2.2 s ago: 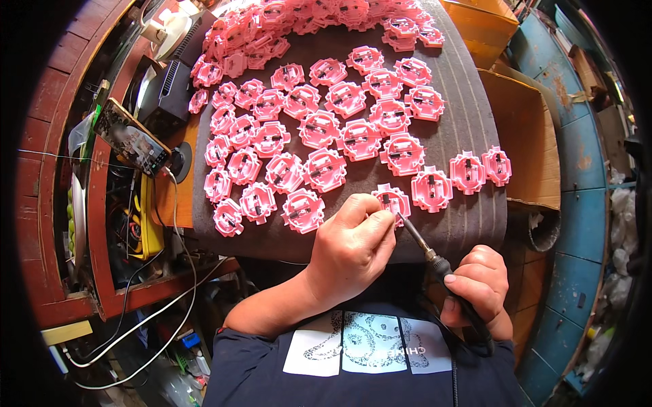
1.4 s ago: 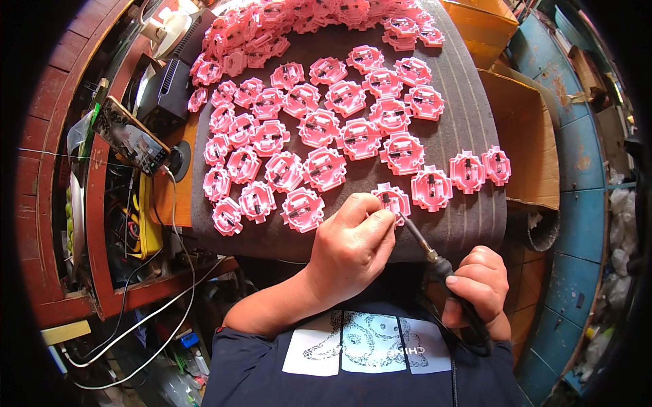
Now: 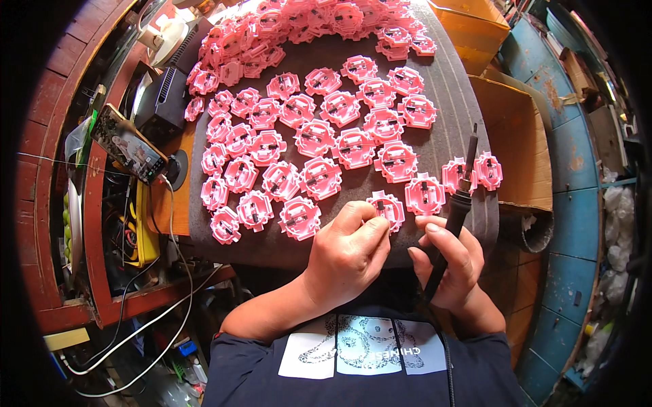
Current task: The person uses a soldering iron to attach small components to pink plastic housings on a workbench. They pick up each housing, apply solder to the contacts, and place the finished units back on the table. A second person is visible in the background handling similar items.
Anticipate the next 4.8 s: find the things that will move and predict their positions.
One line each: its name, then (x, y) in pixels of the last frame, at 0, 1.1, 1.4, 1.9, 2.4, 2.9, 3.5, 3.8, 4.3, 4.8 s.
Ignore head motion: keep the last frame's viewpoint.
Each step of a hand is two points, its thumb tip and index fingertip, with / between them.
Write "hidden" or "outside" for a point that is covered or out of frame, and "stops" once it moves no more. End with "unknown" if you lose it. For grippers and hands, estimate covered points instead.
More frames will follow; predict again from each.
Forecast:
black soldering iron: (461, 203) (441, 219) (445, 258) (433, 265) (432, 264) (432, 264) (432, 264) (445, 254) (456, 238) (466, 220)
right hand: (409, 253)/(426, 227) (428, 292)/(447, 245) (442, 296)/(451, 271) (439, 294)/(442, 276) unknown

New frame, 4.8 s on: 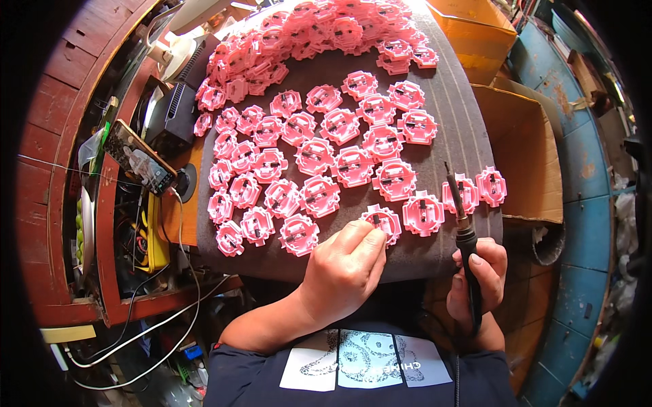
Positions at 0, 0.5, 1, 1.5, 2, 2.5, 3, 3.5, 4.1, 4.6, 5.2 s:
black soldering iron: (466, 238) (464, 237) (469, 206) (518, 160) (511, 191) (448, 196) (447, 194) (454, 191) (450, 205) (472, 237) (452, 274)
pink plastic housing: (381, 224) (381, 223) (382, 223) (451, 212) (488, 185) stops
pink plastic housing: (423, 214) (423, 214) (423, 214) (490, 176) hidden hidden hidden hidden hidden hidden hidden
pink plastic housing: (461, 194) (461, 194) (461, 194) (504, 160) hidden hidden hidden hidden hidden hidden hidden
pink plastic housing: (394, 180) (394, 180) (394, 180) (394, 180) (398, 184) (409, 218) (413, 212) stops
left hand: (382, 244)/(384, 234) (382, 245)/(385, 234) (382, 244)/(383, 232) (449, 234)/(454, 215) (391, 213)/(396, 201) (404, 247)/(404, 231) (404, 242)/(417, 224) (413, 233)/(423, 223) (412, 231)/(420, 218) (409, 232)/(417, 220) (407, 232)/(417, 221)
right hand: (449, 277)/(467, 259) (448, 285)/(467, 262) (429, 249)/(441, 230) (495, 195)/(504, 171) (476, 229)/(490, 211) (426, 241)/(428, 219) (423, 241)/(427, 222) (429, 235)/(436, 219) (418, 243)/(424, 230) (451, 310)/(479, 257) (453, 302)/(452, 286)

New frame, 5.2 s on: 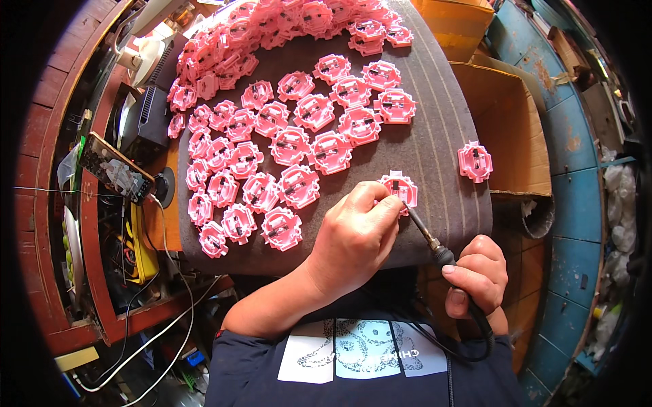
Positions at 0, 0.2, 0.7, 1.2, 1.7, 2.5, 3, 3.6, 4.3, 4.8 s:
black soldering iron: (443, 256) (444, 256) (458, 246) (455, 174) (436, 160) (438, 157) (487, 174) (431, 189) (433, 179) (433, 202)
pink plastic housing: (397, 191) (397, 191) (397, 192) (398, 193) (397, 193) (397, 192) (429, 173) stops
pink plastic housing: (281, 229) (281, 229) (281, 229) (281, 229) (281, 229) (281, 229) (293, 232) (376, 214) (374, 206) (371, 206)
left hand: (393, 217)/(402, 204) (392, 216)/(401, 204) (393, 217)/(402, 204) (395, 217)/(403, 202) (397, 217)/(403, 202) (387, 226)/(390, 203) (320, 253)/(306, 244) (371, 240)/(375, 221) (380, 232)/(388, 217) (379, 224)/(380, 213)
right hand: (447, 285)/(445, 269) (448, 284)/(445, 269) (452, 283)/(460, 260) (420, 222)/(430, 196) (400, 222)/(410, 182) (400, 214)/(414, 180) (425, 218)/(444, 194) (397, 234)/(400, 222) (397, 228)/(402, 211) (388, 244)/(392, 230)

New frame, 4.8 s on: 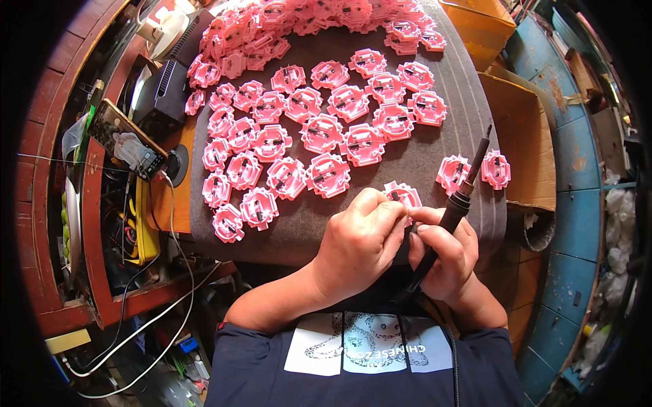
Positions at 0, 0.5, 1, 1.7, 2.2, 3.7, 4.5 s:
black soldering iron: (457, 203) (462, 214) (448, 259) (452, 261) (468, 214) (438, 167) (488, 164)
pink plastic housing: (401, 201) (402, 202) (401, 202) (403, 202) (402, 202) (401, 200) (438, 178)
pink plastic housing: (328, 175) (328, 175) (328, 175) (328, 175) (328, 175) (328, 175) (343, 196)
left hand: (402, 220)/(405, 209) (399, 222)/(405, 213) (397, 221)/(404, 213) (400, 222)/(404, 215) (407, 222)/(410, 211) (412, 226)/(411, 210) (369, 218)/(361, 205)
right hand: (408, 241)/(420, 226) (446, 290)/(467, 230) (445, 296)/(450, 269) (451, 293)/(455, 271) (455, 259)/(469, 234) (413, 225)/(414, 195) (445, 206)/(456, 179)

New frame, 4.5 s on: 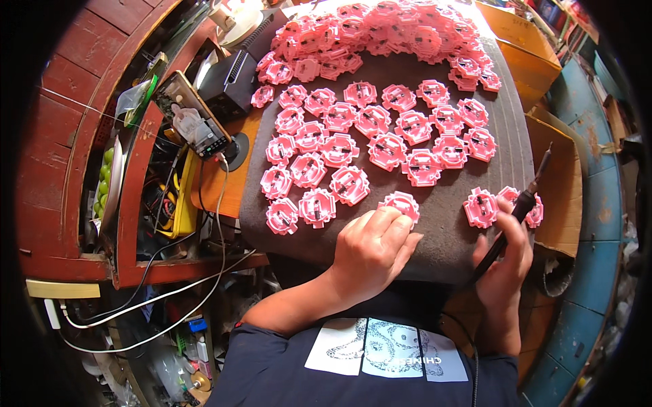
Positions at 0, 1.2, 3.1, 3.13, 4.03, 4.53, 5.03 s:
black soldering iron: (525, 201) (493, 209) (494, 232) (493, 231) (490, 267) (477, 279) (476, 280)
pink plastic housing: (398, 210) (438, 225) stops
left hand: (414, 234)/(411, 221) (442, 248)/(441, 237) (445, 244)/(449, 231) (444, 243)/(450, 231) (434, 241)/(438, 233) (433, 240)/(440, 233) unknown
right hand: (482, 234)/(496, 210) (465, 252)/(464, 230) (448, 260)/(461, 248) (446, 260)/(461, 248) (481, 311)/(493, 277) (475, 309)/(479, 289) (476, 306)/(478, 289)

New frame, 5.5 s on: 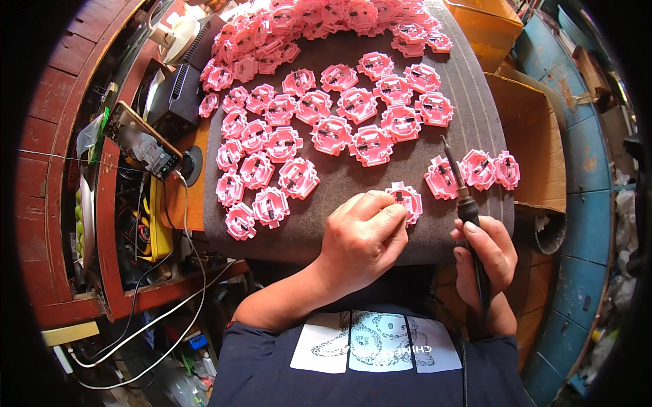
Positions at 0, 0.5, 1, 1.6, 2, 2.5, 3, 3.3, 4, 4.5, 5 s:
black soldering iron: (468, 209) (461, 179) (443, 170) (445, 171) (449, 171) (474, 157) (501, 161) (453, 171) (453, 178) (442, 177) (447, 167)
pink plastic housing: (478, 169) (478, 169) (478, 169) (478, 169) (478, 169) (493, 162) hidden hidden hidden hidden hidden
pink plastic housing: (443, 178) (443, 178) (443, 178) (443, 178) (443, 178) (460, 162) hidden hidden hidden hidden hidden
pink plastic housing: (403, 202) (403, 203) (402, 202) (402, 202) (402, 203) (425, 184) (492, 150) stops
pink plastic housing: (371, 146) (371, 146) (371, 146) (371, 146) (373, 143) (369, 156) (370, 169) (397, 193) (393, 190) (399, 194) (397, 196)
left hand: (402, 225)/(404, 213) (403, 225)/(406, 211) (405, 225)/(407, 211) (403, 223)/(408, 209) (385, 184)/(385, 161) (385, 179)/(375, 170) (382, 194)/(380, 182) (397, 219)/(400, 206) (388, 223)/(401, 208) (395, 223)/(402, 205) (398, 225)/(408, 208)
right hand: (453, 247)/(464, 226) (420, 234)/(431, 205) (408, 230)/(415, 196) (406, 228)/(417, 195) (408, 225)/(419, 196) (434, 204)/(447, 175) (454, 203)/(474, 176) (419, 218)/(425, 196) (422, 223)/(425, 206) (409, 224)/(407, 202) (415, 216)/(419, 196)

